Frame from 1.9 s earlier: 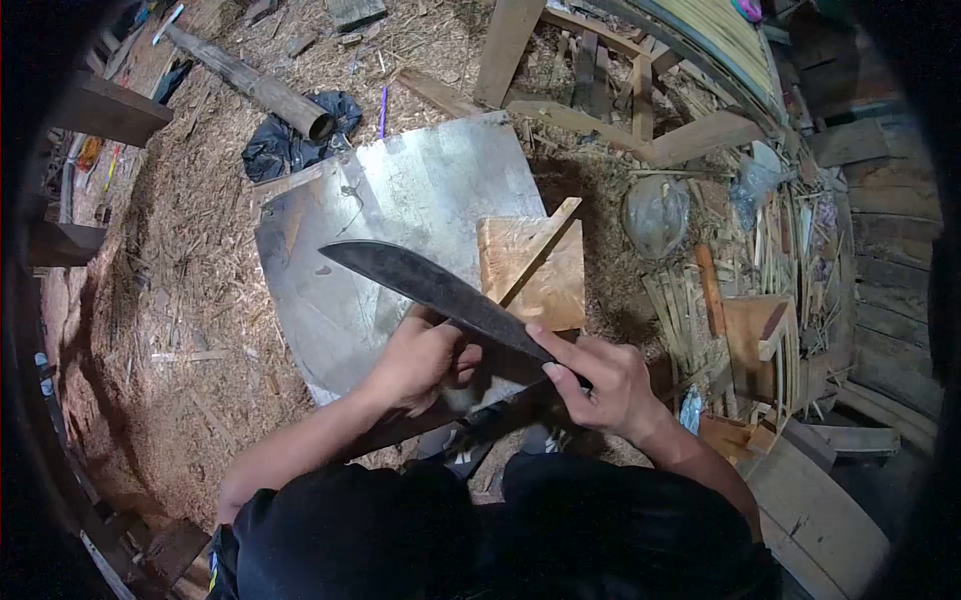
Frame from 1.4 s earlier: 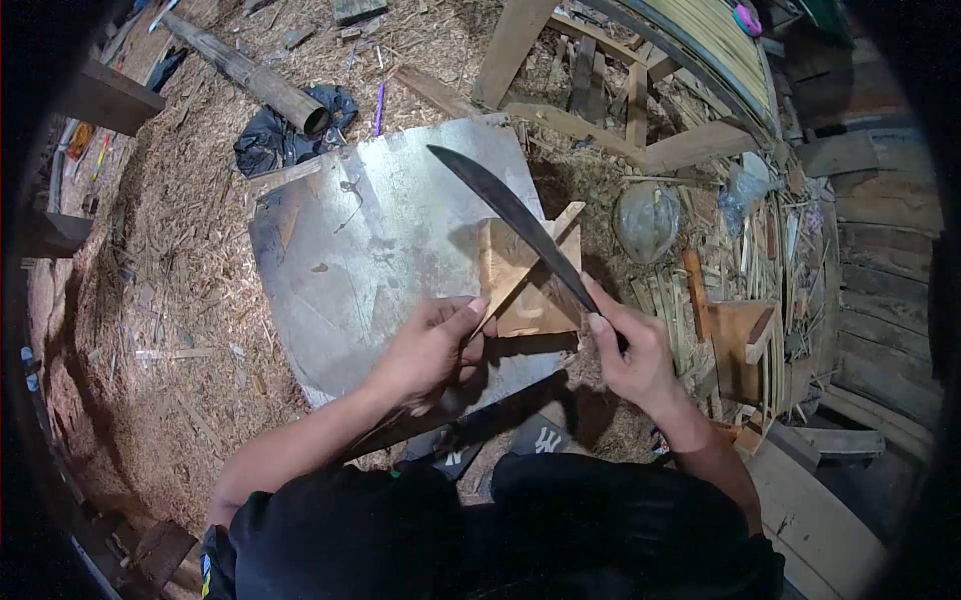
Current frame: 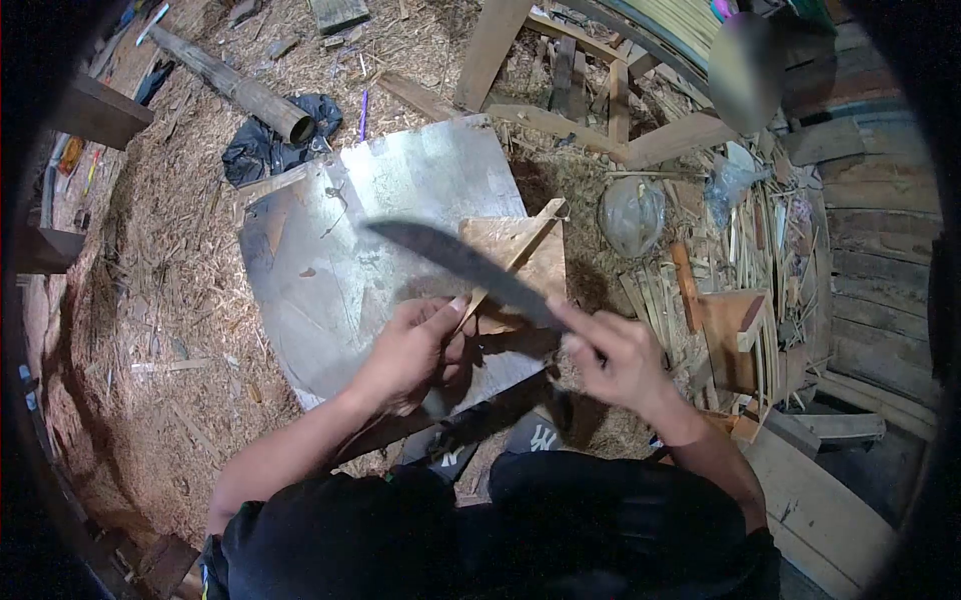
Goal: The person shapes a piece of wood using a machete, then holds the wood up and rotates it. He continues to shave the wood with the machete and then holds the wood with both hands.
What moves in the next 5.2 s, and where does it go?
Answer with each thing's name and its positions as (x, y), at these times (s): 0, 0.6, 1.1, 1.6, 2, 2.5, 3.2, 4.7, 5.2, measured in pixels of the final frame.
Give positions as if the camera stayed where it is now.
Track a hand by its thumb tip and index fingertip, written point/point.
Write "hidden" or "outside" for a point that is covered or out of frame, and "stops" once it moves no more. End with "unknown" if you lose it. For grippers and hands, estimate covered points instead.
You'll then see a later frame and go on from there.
machete with black handle: (493, 279) (542, 214) (569, 214) (472, 303) (536, 238) (634, 196) (654, 200) (606, 253) (513, 254)
thin pale wood strip: (493, 280) (493, 286) (496, 289) (496, 279) (496, 278) (507, 282) (528, 268) (463, 271) (485, 282)
left hand: (458, 291)/(466, 326) (463, 292)/(465, 328) (464, 296)/(466, 330) (464, 293)/(459, 336) (470, 293)/(459, 335) (463, 302)/(454, 344) (434, 254)/(435, 275) (478, 301)/(477, 251) (482, 299)/(481, 271)
right hand: (568, 337)/(551, 299) (591, 293)/(588, 252) (607, 284)/(600, 245) (557, 360)/(541, 320) (589, 308)/(589, 265) (636, 264)/(624, 257) (616, 265)/(613, 246) (596, 330)/(608, 277) (563, 357)/(560, 302)

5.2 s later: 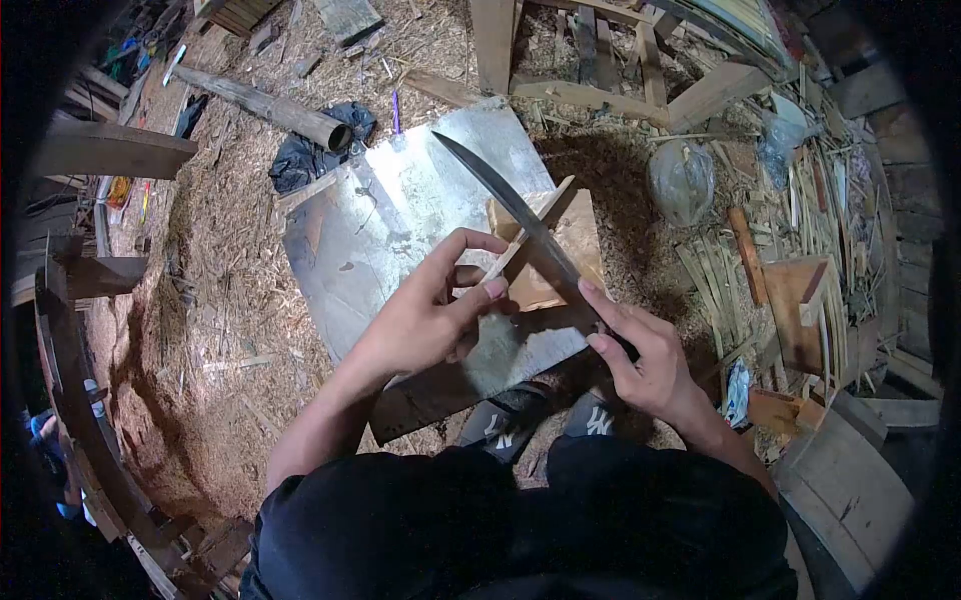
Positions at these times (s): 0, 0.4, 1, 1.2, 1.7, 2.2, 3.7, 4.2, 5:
machete with black handle: (533, 229) (529, 227) (502, 258) (521, 254) (510, 272) (527, 261) (494, 283) (518, 258) (522, 272)
thin pale wood strip: (505, 259) (514, 259) (528, 252) (528, 252) (530, 257) (529, 255) (521, 261) (525, 254) (528, 246)
left hand: (500, 276)/(502, 249) (492, 295)/(500, 275) (489, 305)/(477, 299) (481, 319)/(477, 305) (487, 305)/(480, 308) (488, 305)/(478, 309) (485, 301)/(484, 304) (495, 289)/(485, 308) (492, 291)/(476, 316)
right hand: (596, 333)/(585, 275) (595, 340)/(582, 278) (580, 331)/(558, 281) (591, 320)/(571, 270) (595, 329)/(571, 287) (618, 329)/(592, 288) (593, 345)/(566, 304) (600, 330)/(580, 285) (614, 340)/(591, 293)

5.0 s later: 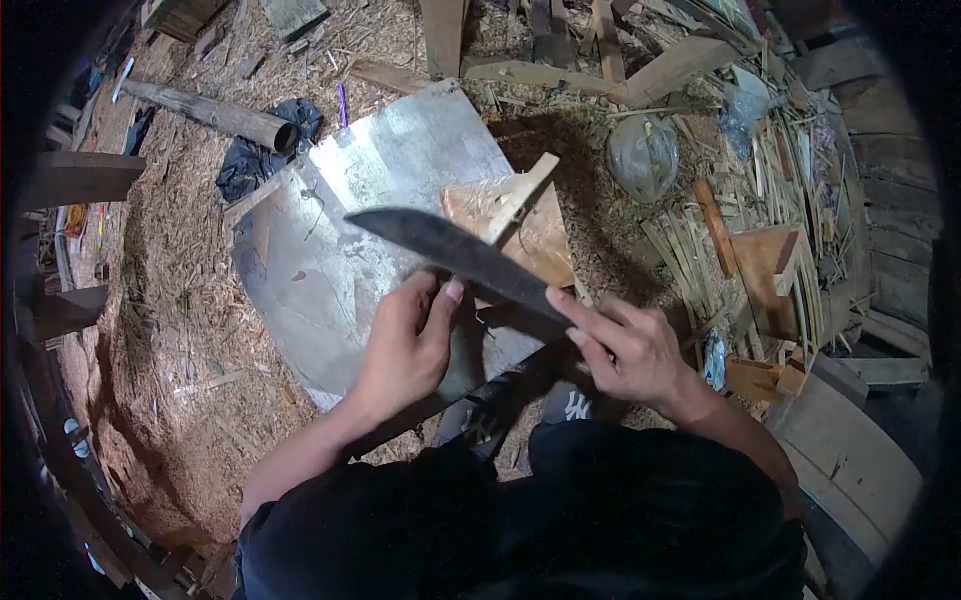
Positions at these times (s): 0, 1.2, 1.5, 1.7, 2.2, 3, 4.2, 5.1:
machete with black handle: (485, 265) (505, 226) (602, 140) (579, 150) (549, 161) (469, 229) (444, 254) (461, 256)
thin pale wood strip: (490, 237) (497, 247) (496, 247) (493, 247) (454, 235) stops
square wooden block: (508, 238) (533, 229) (470, 214) stops
left hand: (455, 288)/(440, 316) (467, 281)/(470, 312) (465, 281)/(466, 310) (465, 282)/(464, 306) (428, 277)/(435, 301) (426, 274)/(431, 305) (425, 281)/(418, 291) (418, 300)/(419, 277)
right hand: (588, 328)/(560, 282) (597, 295)/(575, 252) (624, 234)/(613, 209) (614, 227)/(579, 228) (568, 236)/(544, 221) (559, 283)/(531, 245) (538, 298)/(516, 251) (552, 309)/(526, 266)

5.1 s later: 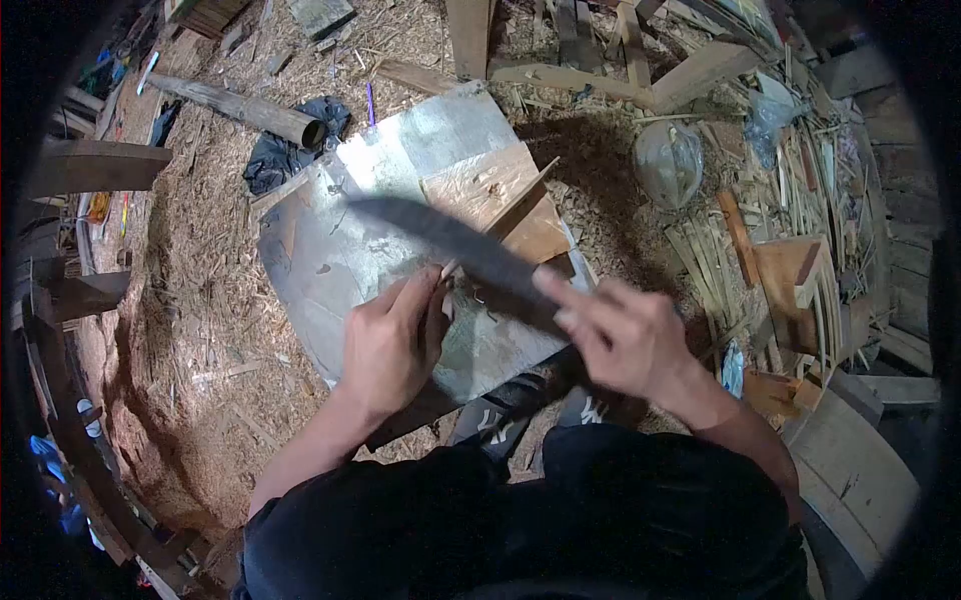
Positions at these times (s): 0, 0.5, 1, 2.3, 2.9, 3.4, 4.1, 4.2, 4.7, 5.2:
machete with black handle: (483, 255) (469, 261) (508, 228) (477, 262) (531, 191) (531, 200) (519, 223) (574, 175) (609, 179) (601, 191)
thin pale wood strip: (480, 237) (483, 240) (481, 243) (483, 237) (479, 243) (481, 242) (479, 241) (479, 242) (480, 239) (453, 200)
square wooden block: (495, 214) (496, 215) (496, 215) (496, 215) (496, 215) (496, 215) (496, 215) (495, 216) (485, 245) (485, 245)
left hand: (440, 297)/(442, 274) (436, 302)/(445, 266) (437, 303)/(443, 265) (443, 274)/(450, 301) (446, 279)/(450, 311) (444, 276)/(446, 310) (443, 276)/(448, 311) (445, 282)/(449, 317) (436, 276)/(442, 315) (393, 227)/(418, 253)
right hand: (572, 311)/(548, 267) (572, 325)/(542, 281) (585, 299)/(568, 251) (575, 319)/(548, 278) (589, 288)/(573, 240) (596, 282)/(579, 235) (607, 291)/(585, 248) (621, 255)/(607, 208) (640, 245)/(639, 210) (629, 237)/(640, 227)

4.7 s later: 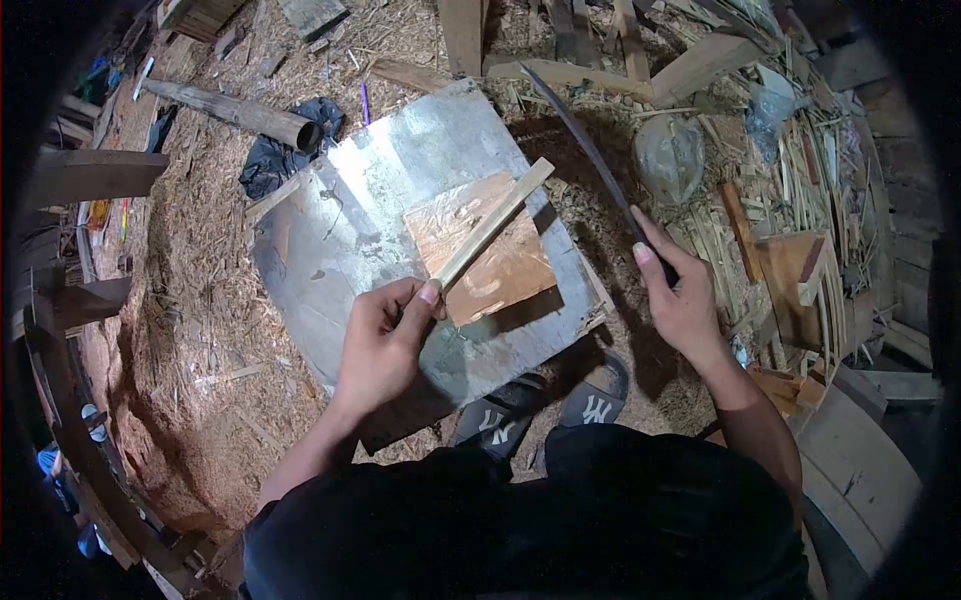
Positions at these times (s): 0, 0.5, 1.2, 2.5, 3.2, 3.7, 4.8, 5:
machete with black handle: (607, 177) (600, 188) (586, 156) stops
thin pale wood strip: (475, 242) (446, 203) (474, 206) (472, 212) (465, 195) (468, 204) (480, 208) (477, 216)
left hand: (431, 281)/(438, 320) (385, 232)/(413, 257) (387, 225)/(394, 213) (376, 211)/(377, 219) (351, 198)/(365, 202) (332, 203)/(360, 197) (368, 212)/(382, 219) (379, 218)/(380, 236)
right hand: (640, 245)/(639, 208) (629, 234)/(641, 223) (595, 180)/(577, 179) (589, 198)/(582, 201) (597, 184)/(587, 184) (592, 193)/(585, 204) (607, 182)/(593, 210) (593, 197)/(591, 231)

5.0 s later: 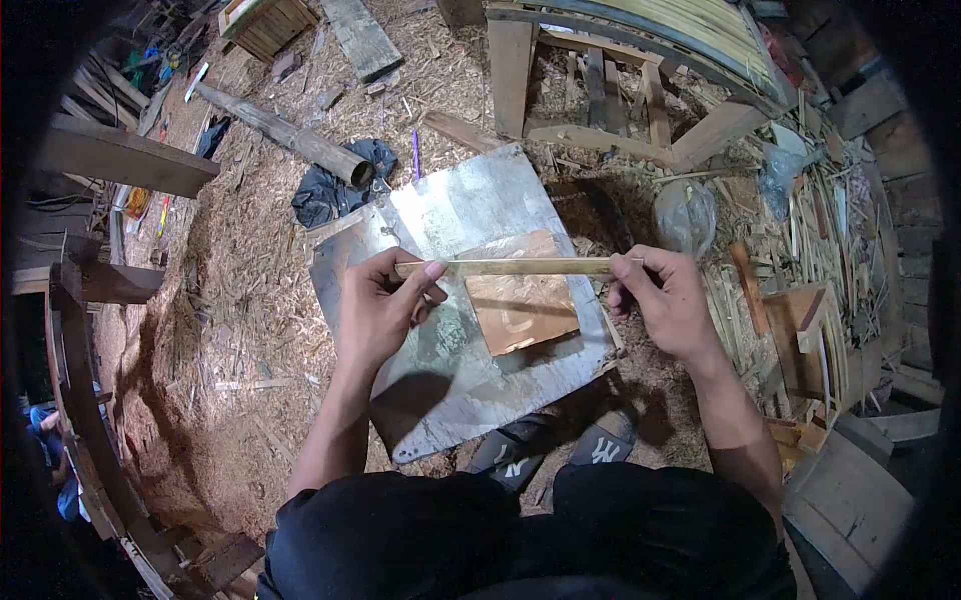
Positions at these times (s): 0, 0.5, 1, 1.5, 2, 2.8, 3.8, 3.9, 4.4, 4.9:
thin pale wood strip: (520, 265) (513, 258) (509, 262) (505, 268) (506, 264) (508, 257) (506, 256) (505, 256) (500, 254) (504, 244)
left hand: (437, 258)/(435, 274) (430, 247)/(426, 265) (423, 251)/(424, 257) (421, 248)/(417, 263) (420, 248)/(408, 261) (416, 243)/(423, 247) (405, 243)/(411, 245) (403, 241)/(410, 241) (377, 235)/(403, 244) (391, 238)/(407, 229)
right hand: (613, 255)/(610, 283) (616, 245)/(614, 274) (607, 256)/(602, 272) (592, 273)/(604, 284) (596, 264)/(609, 272) (605, 251)/(603, 278) (607, 253)/(593, 247) (606, 254)/(594, 245) (614, 250)/(599, 258) (613, 248)/(600, 238)

